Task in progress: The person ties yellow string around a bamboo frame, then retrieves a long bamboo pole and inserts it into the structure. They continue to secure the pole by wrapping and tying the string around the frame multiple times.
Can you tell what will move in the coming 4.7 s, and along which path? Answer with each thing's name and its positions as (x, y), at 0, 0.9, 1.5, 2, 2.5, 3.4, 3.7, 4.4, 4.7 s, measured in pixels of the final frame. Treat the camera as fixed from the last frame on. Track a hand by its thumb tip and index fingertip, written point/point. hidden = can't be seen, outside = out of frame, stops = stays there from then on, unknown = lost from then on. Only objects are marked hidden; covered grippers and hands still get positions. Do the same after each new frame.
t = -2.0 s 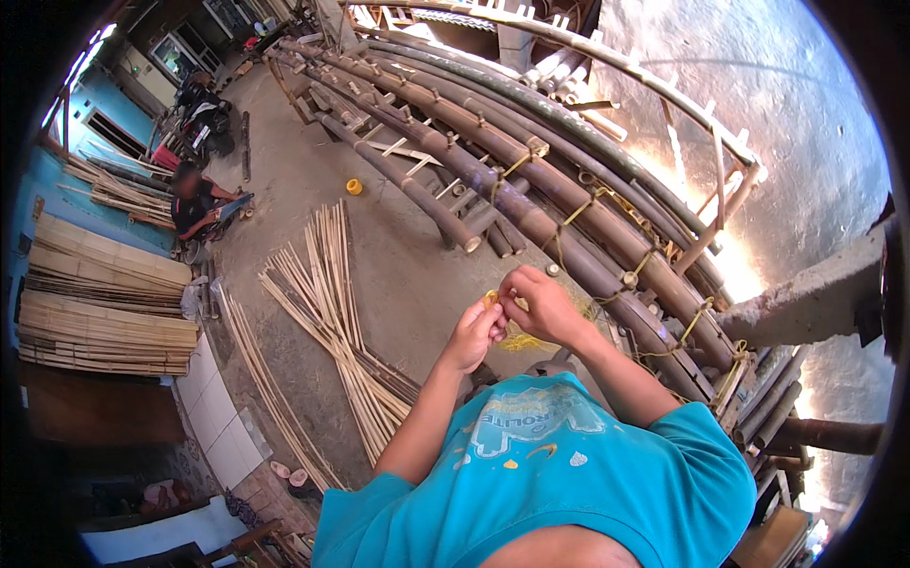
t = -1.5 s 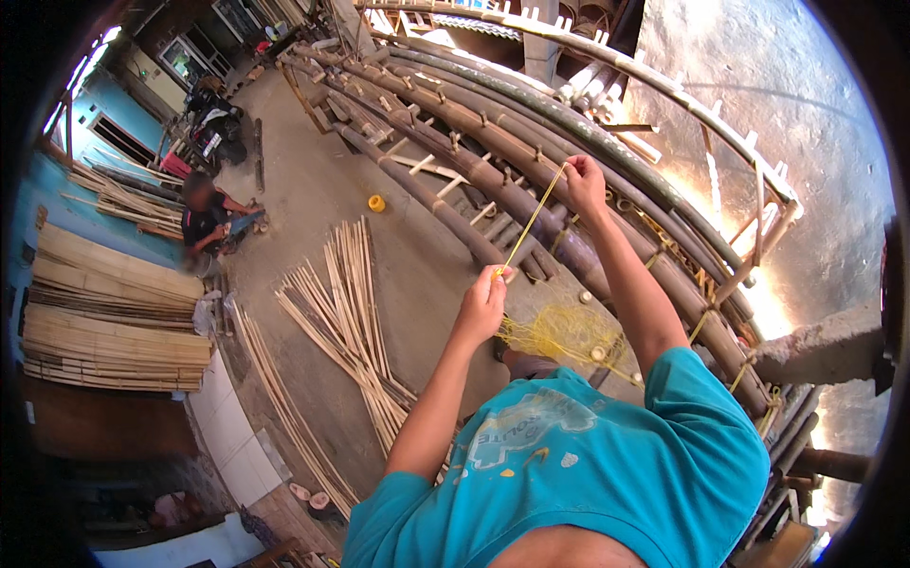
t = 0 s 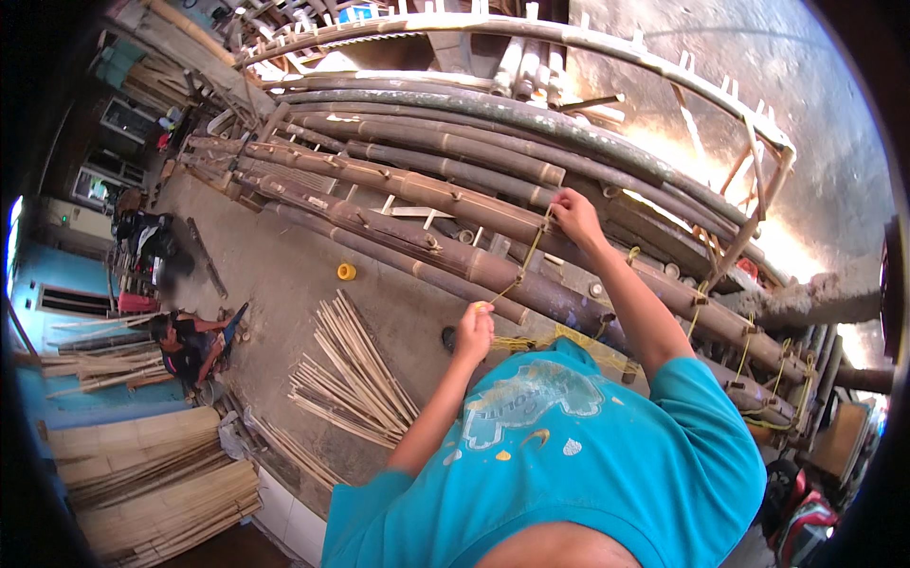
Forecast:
yellow string: (528, 261) (448, 236) (457, 230) (385, 292) (334, 256) (398, 208) (403, 204) (290, 236) (290, 237)
left hand: (484, 310)/(492, 313) (427, 284)/(439, 275) (426, 265)/(432, 264) (361, 270)/(370, 267) (338, 264)/(347, 260) (374, 241)/(376, 239) (370, 240)/(376, 243) (300, 240)/(305, 238) (299, 241)/(304, 244)
right hand: (558, 206)/(560, 200) (471, 187)/(474, 186) (487, 185)/(491, 186) (426, 201)/(426, 194) (345, 246)/(342, 238) (426, 167)/(431, 167) (424, 161)/(429, 160) (281, 233)/(282, 229) (287, 236)/(287, 233)

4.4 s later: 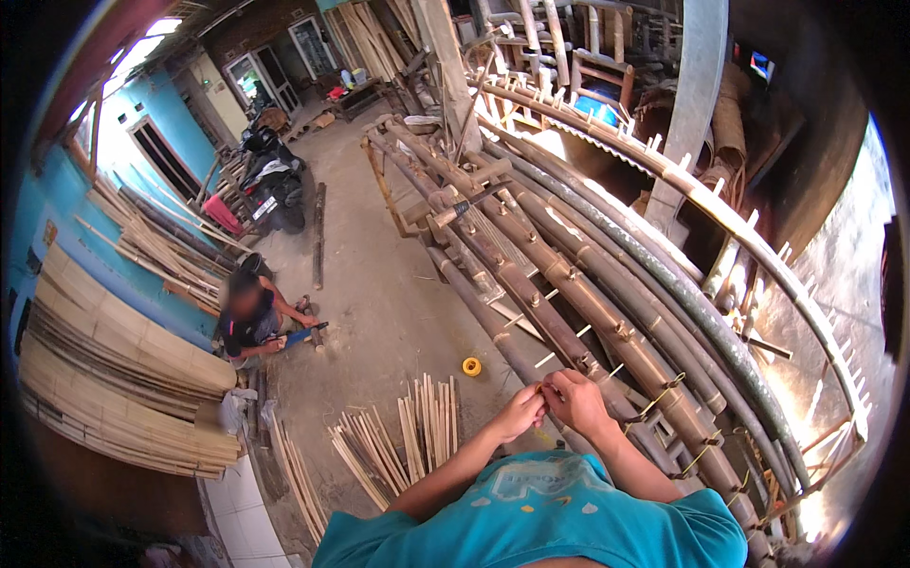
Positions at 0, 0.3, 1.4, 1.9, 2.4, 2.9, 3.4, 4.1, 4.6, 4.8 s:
yellow string: (545, 390) (539, 387) (595, 342) (589, 354) (585, 355) (586, 353) (524, 362) (497, 296) (538, 284) (556, 287)
left hand: (544, 395)/(551, 396) (539, 392)/(543, 398) (560, 367)/(564, 365) (559, 380)/(566, 373) (552, 387)/(556, 378) (552, 387)/(556, 379) (510, 328)/(516, 331) (497, 306)/(504, 306) (505, 297)/(517, 301) (518, 303)/(526, 304)
right hand: (548, 390)/(551, 385) (545, 391)/(548, 389) (630, 319)/(631, 321) (624, 325)/(626, 327) (622, 322)/(624, 323) (620, 324)/(621, 325) (635, 311)/(637, 311) (500, 297)/(503, 287) (562, 277)/(566, 278) (591, 273)/(595, 274)

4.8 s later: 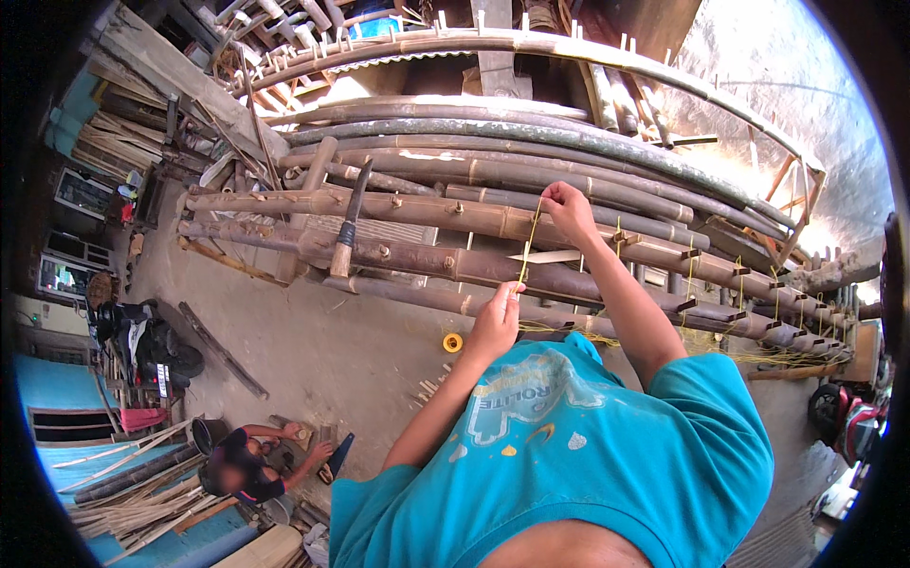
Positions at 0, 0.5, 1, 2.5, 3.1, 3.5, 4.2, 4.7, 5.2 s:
yellow string: (529, 244) (526, 257) (527, 260) (458, 241) (460, 249) (456, 242) (393, 234) stops
left hand: (516, 296)/(521, 288) (518, 305)/(519, 300) (498, 285)/(505, 286) (452, 283)/(453, 279) (450, 300)/(449, 292) (434, 293)/(431, 289) (388, 277)/(395, 273) (387, 268)/(387, 265) (395, 284)/(397, 282)
right hand: (545, 200)/(547, 198) (541, 208)/(541, 206) (541, 210)/(541, 199) (466, 193)/(471, 193) (467, 199)/(474, 198) (465, 190)/(469, 185) (399, 192)/(400, 189) (413, 190)/(416, 190) (413, 187)/(415, 184)

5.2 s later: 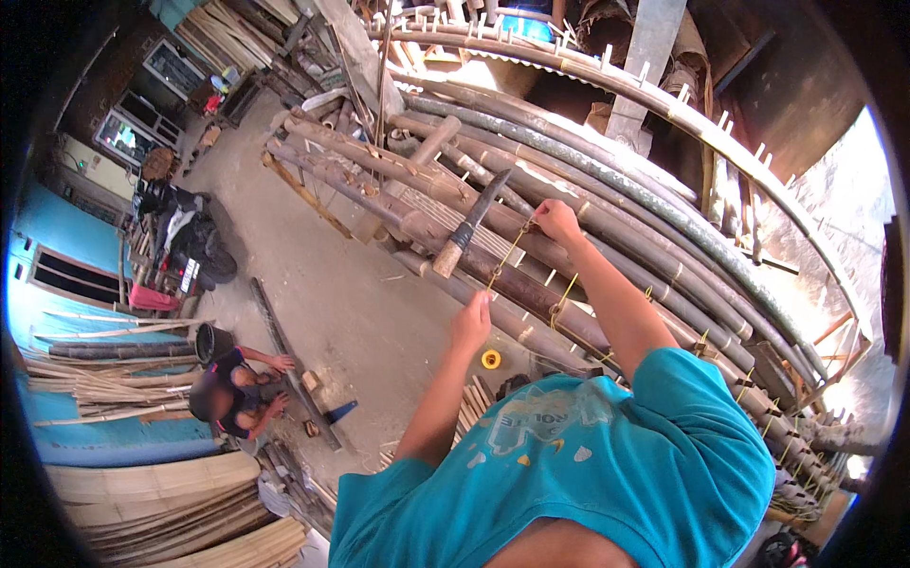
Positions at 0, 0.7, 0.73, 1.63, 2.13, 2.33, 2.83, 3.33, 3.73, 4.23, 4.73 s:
yellow string: (508, 256) (498, 331) (502, 332) (687, 509) outside (676, 408) stops
left hand: (486, 301)/(487, 299) (494, 347)/(507, 353) (491, 344)/(503, 350) (685, 486)/(677, 488) (643, 401)/(630, 395) (679, 434)/(671, 425) (698, 478)/(696, 471) (689, 557)/(688, 553) outside (507, 564)/(508, 562) (450, 507)/(457, 506)
right hand: (538, 214)/(540, 211) (560, 423)/(562, 435) (575, 429)/(575, 441) (695, 530)/(685, 531) outside (701, 557)/(702, 561) (667, 559)/(662, 560) outside (570, 524)/(573, 517) (651, 489)/(650, 489) (516, 354)/(515, 355)

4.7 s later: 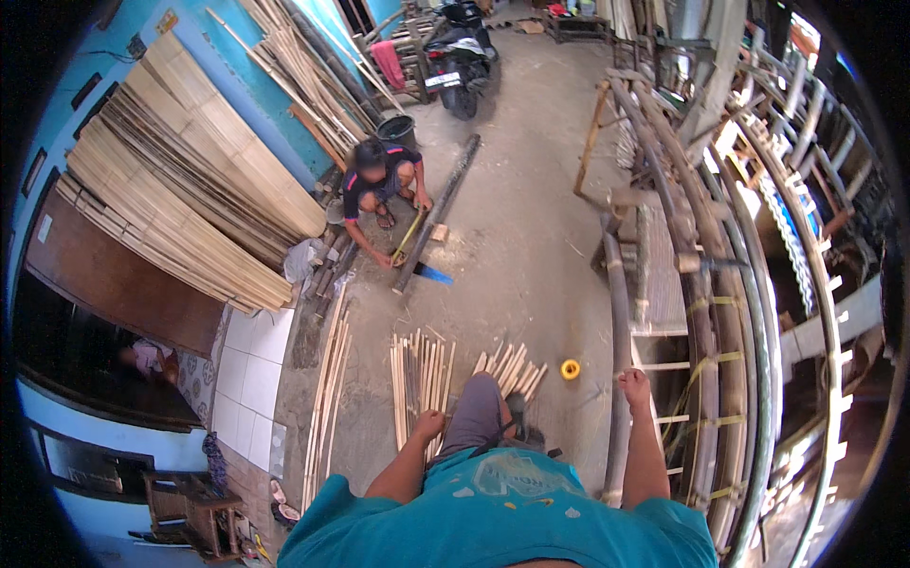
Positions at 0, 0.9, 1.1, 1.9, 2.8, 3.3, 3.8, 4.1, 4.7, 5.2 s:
long wide bamboo strip: hidden (359, 77) (359, 77) (359, 77) (359, 77) (341, 84) (317, 78) (311, 75) (300, 69) (302, 65)
narrow dark-backed bamboo strip: hidden hidden (357, 73) (357, 73) (357, 73) (357, 73) (357, 73) (357, 73) (320, 68) (329, 52)
pale bamboo strip: hidden hidden (359, 79) (359, 79) (359, 79) (352, 67) (337, 39) (335, 19) stops
left hand: (445, 412)/(447, 418) (428, 164)/(427, 170) (427, 202)/(427, 208) (405, 130)/(408, 133) (354, 75)/(354, 79) (340, 49)/(337, 55) (340, 38)/(338, 42) (337, 36)/(337, 40) stops
right hand: (628, 374)/(625, 375) (560, 221)/(560, 227) (553, 191)/(554, 195) (443, 69)/(442, 72) (346, 38)/(349, 37) (342, 37)/(342, 39) (336, 39)/(335, 42) (334, 45)/(332, 45) (334, 47)/(332, 46) (342, 38)/(338, 39)

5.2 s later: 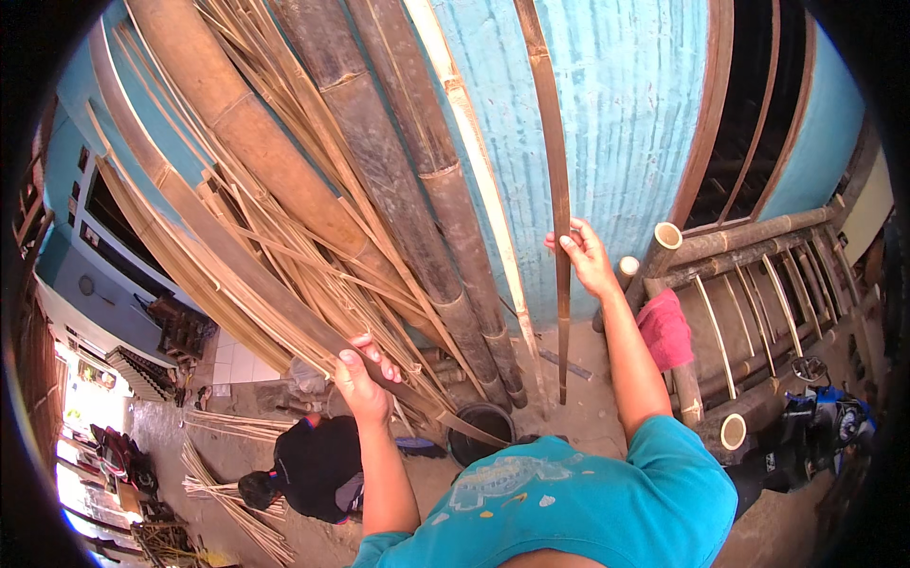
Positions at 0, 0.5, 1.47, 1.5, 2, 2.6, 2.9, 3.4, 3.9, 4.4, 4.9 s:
long wide bamboo strip: (284, 305) (297, 350) (344, 287) (345, 286) (299, 331) (224, 482) (220, 534) outside hidden hidden hidden
narrow dark-backed bamboo strip: (559, 192) (554, 223) (557, 265) (559, 265) (550, 229) (454, 246) (444, 226) (223, 545) hidden hidden hidden
left hand: (341, 353)/(366, 340) (322, 371)/(349, 348) (377, 299)/(389, 289) (379, 299)/(391, 289) (327, 353)/(343, 340) (240, 495)/(248, 480) (221, 538)/(225, 523) outside unknown
right hand: (564, 238)/(559, 221) (555, 204)/(555, 202) (560, 224)/(555, 235) (560, 224)/(554, 235) (560, 238)/(570, 223) (497, 257)/(498, 228) (501, 267)/(509, 239) (336, 500)/(327, 485) outside outside outside

